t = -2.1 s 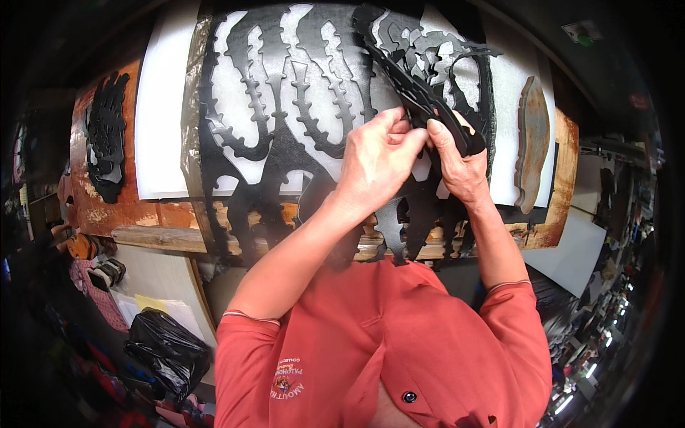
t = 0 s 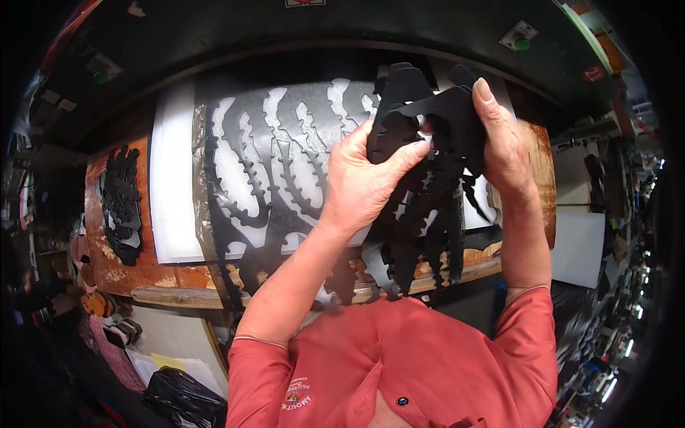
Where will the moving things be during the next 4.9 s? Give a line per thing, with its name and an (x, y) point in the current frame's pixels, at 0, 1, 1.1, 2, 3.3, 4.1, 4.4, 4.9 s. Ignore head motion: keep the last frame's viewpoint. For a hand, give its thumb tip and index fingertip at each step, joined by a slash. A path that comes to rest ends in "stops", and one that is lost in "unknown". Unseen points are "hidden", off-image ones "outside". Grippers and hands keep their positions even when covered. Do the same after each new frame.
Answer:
stack of black cut rubber pieces: (430, 150) (391, 146) (395, 147) (118, 98) hidden hidden hidden hidden
left hand: (425, 145)/(419, 130) (391, 172)/(392, 159) (392, 167)/(394, 149) (122, 122)/(119, 116) (155, 194)/(159, 176) (213, 186)/(209, 190) (218, 260)/(215, 268) (226, 306)/(223, 311)
right hand: (481, 86)/(437, 113) (461, 84)/(401, 83) (472, 83)/(400, 84) (121, 112)/(108, 100) (241, 166)/(241, 143) (452, 199)/(451, 207) (449, 270)/(446, 273) (479, 265)/(483, 263)

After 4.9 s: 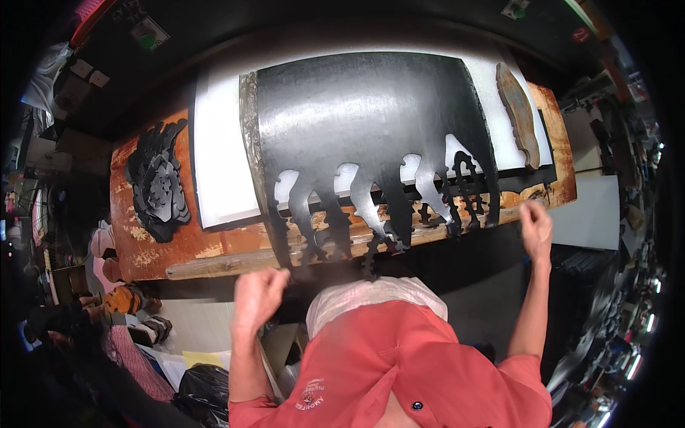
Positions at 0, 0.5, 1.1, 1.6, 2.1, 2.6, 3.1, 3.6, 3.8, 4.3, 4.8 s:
sole-shaped metal cutting die: (518, 114) (516, 109) (434, 83) (340, 100) (316, 106) (328, 114) (329, 116) (339, 119) stops
wooden sliding press table with white cutting board: (348, 171) (348, 171) (348, 171) (348, 171) (348, 171) (348, 171) (348, 171) (348, 171) (364, 181) (382, 199) (386, 203)
left hand: (282, 270)/(277, 279) (273, 141)/(262, 125) (267, 146)/(263, 127) (273, 146)/(266, 127) (271, 147)/(265, 127) (276, 107)/(262, 91) (271, 108)/(262, 91) (329, 212)/(334, 215) (345, 225)/(346, 230) (329, 199)/(328, 207) (332, 192)/(328, 201)
right hand: (518, 209)/(520, 208) (502, 109)/(526, 98) (468, 109)/(439, 67) (346, 160)/(361, 98) (360, 164)/(336, 107) (377, 157)/(368, 96) (380, 165)/(372, 112) (406, 166)/(411, 144) (403, 159)/(409, 140) (558, 107)/(550, 111) (492, 162)/(493, 174)

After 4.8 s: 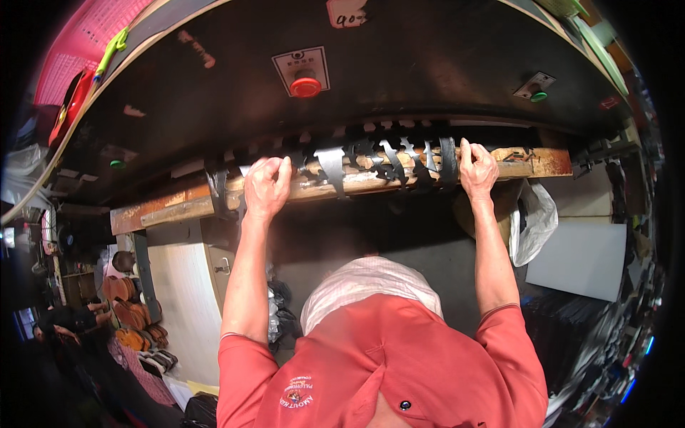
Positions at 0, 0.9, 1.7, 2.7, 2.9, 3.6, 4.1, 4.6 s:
sole-shaped metal cutting die: (293, 93) (293, 93) (284, 58) (328, 4) outside (345, 51) (351, 52) (368, 63)
wooden sliding press table with white cutting board: (342, 177) (320, 166) (325, 161) stops
left hand: (287, 160)/(284, 170) (295, 169)/(292, 181) (275, 103)/(262, 91) (283, 101)/(277, 104) (277, 94)/(263, 86) (298, 64)/(287, 49) (288, 63)/(291, 52) (282, 95)/(285, 85)
right hand: (464, 141)/(467, 156) (446, 119)/(445, 126) (316, 88)/(312, 61) (357, 45)/(359, 18) (375, 45)/(375, 14) (389, 92)/(384, 51) (402, 93)/(406, 56) (415, 90)/(429, 65)

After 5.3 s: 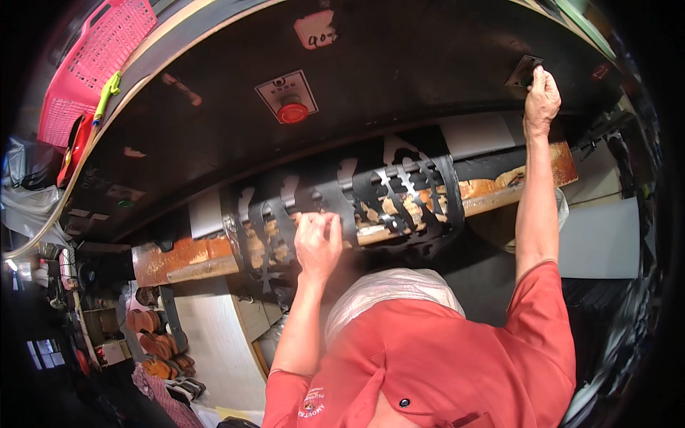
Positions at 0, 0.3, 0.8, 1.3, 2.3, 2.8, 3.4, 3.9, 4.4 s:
sole-shaped metal cutting die: hidden hidden hidden hidden (335, 134) (347, 95) (359, 79) (462, 100) (439, 115)
wooden sliding press table with white cutting board: (348, 219) (327, 226) (301, 210) (297, 209) (343, 224) stops
left hand: (336, 219)/(333, 218) (339, 213)/(336, 213) (343, 201)/(339, 203) (350, 229)/(348, 230) (307, 152)/(290, 136) (307, 140)/(288, 134) (354, 140)/(344, 129) (335, 125)/(320, 115) (265, 221)/(270, 217)
right hand: (537, 69)/(529, 73) (514, 154)/(508, 157) (475, 162)/(482, 174) (487, 174)/(490, 187) (389, 165)/(366, 121) (394, 137)/(381, 99) (401, 130)/(394, 86) (474, 143)/(486, 111) (355, 182)/(349, 165)

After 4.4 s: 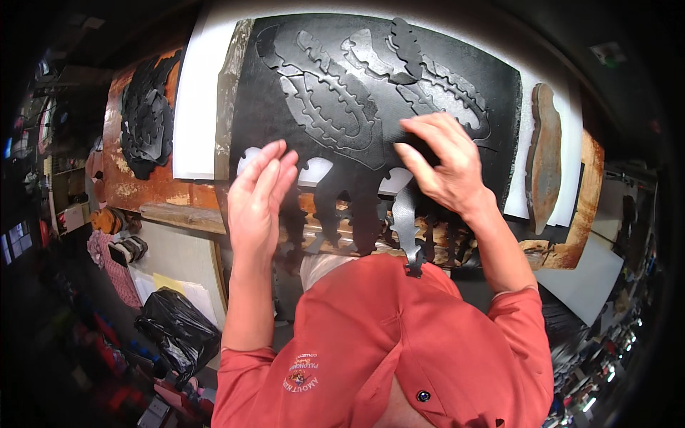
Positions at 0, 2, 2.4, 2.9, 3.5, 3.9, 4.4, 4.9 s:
bunch of black notched rubber cutouts: hidden (319, 84) (341, 57) (306, 86) (547, 24) (499, 69) (449, 69) (445, 74)
left hand: (272, 155)/(279, 142) (356, 123)/(352, 125) (340, 126)/(346, 122) (324, 123)/(342, 125) (301, 124)/(327, 123) (328, 150)/(343, 141) (415, 124)/(416, 124) (444, 119)/(447, 124)
right hand: (406, 148)/(410, 127) (370, 111)/(365, 108) (420, 37)/(416, 30) (347, 131)/(346, 101) (566, 48)/(544, 42) (529, 109)/(528, 95) (471, 124)/(472, 109) (466, 134)/(468, 113)

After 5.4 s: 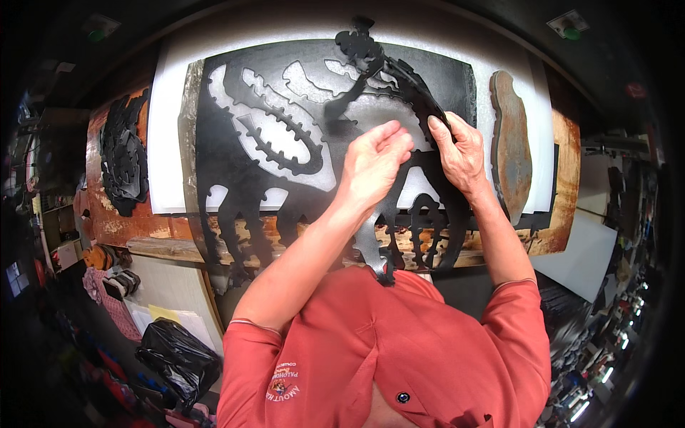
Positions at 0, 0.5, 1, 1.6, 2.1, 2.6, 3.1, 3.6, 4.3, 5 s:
bunch of black notched rubber cutouts: (396, 75) (420, 73) (444, 73) (436, 65) (429, 60) (401, 69) (384, 68) (383, 66) (397, 62) (354, 63)
left hand: (410, 133)/(399, 127) (417, 123)/(414, 117) (375, 113)/(385, 115) (351, 145)/(359, 140) (421, 102)/(415, 100) (420, 95)/(425, 100) (418, 103)/(418, 103) (406, 100)/(417, 98) (433, 92)/(439, 109) (366, 85)/(384, 86)
right hand: (429, 123)/(427, 123) (442, 114)/(431, 121) (484, 92)/(471, 101) (447, 97)/(448, 100) (463, 90)/(467, 90) (425, 130)/(423, 117) (416, 147)/(419, 116) (448, 86)/(447, 75) (423, 128)/(430, 99) (375, 131)/(366, 105)

